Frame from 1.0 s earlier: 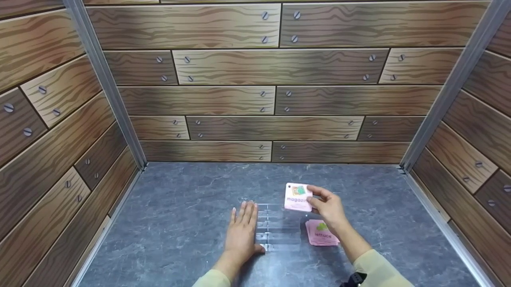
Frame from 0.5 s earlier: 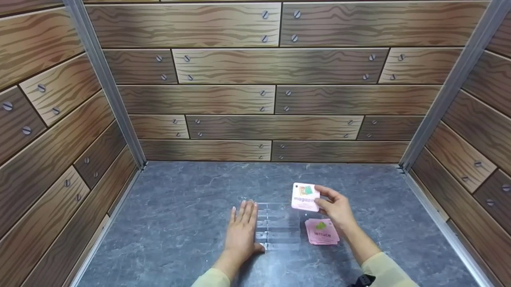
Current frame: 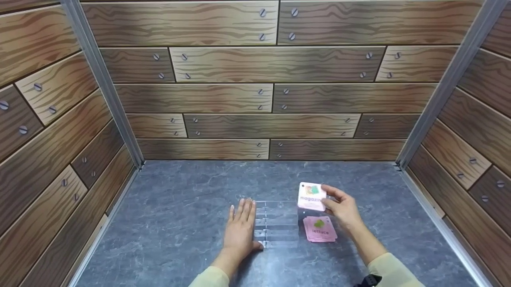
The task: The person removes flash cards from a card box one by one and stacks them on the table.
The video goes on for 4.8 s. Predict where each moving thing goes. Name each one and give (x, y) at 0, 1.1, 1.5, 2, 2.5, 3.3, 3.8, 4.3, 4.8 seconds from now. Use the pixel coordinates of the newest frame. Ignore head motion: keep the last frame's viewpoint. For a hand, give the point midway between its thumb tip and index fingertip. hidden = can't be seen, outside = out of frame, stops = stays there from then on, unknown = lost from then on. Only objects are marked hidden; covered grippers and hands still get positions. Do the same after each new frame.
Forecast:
pink magazine flash card: (312, 196) (322, 205) (321, 215) (320, 221) (320, 225) stops
right hand: (328, 195) (337, 205) (335, 214) (334, 220) (334, 224) stops

